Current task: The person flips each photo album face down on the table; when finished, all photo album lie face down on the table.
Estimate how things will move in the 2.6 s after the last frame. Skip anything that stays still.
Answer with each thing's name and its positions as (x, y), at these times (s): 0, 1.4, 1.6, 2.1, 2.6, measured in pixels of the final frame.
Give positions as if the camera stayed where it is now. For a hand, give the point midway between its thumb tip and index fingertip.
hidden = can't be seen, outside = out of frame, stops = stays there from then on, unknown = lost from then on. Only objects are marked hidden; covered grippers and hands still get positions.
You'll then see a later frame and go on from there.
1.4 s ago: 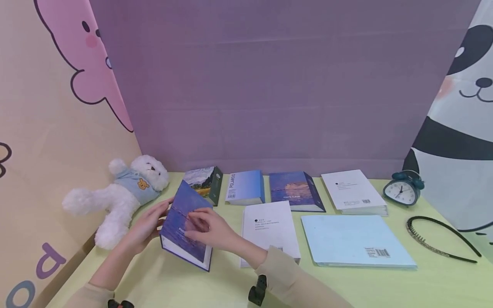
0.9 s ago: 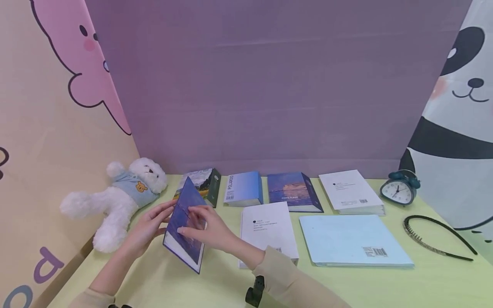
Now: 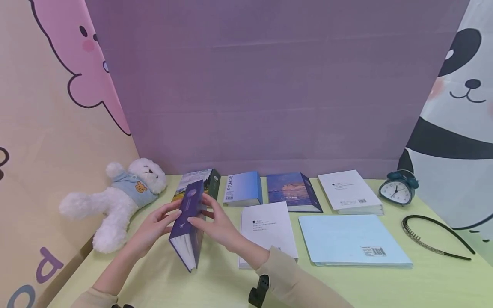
purple sunset photo album: (188, 227) (202, 235) (201, 236) stops
left hand: (194, 205) (208, 227) (207, 230) (206, 232) (207, 234)
right hand: (208, 203) (231, 216) (231, 221) (232, 226) (230, 232)

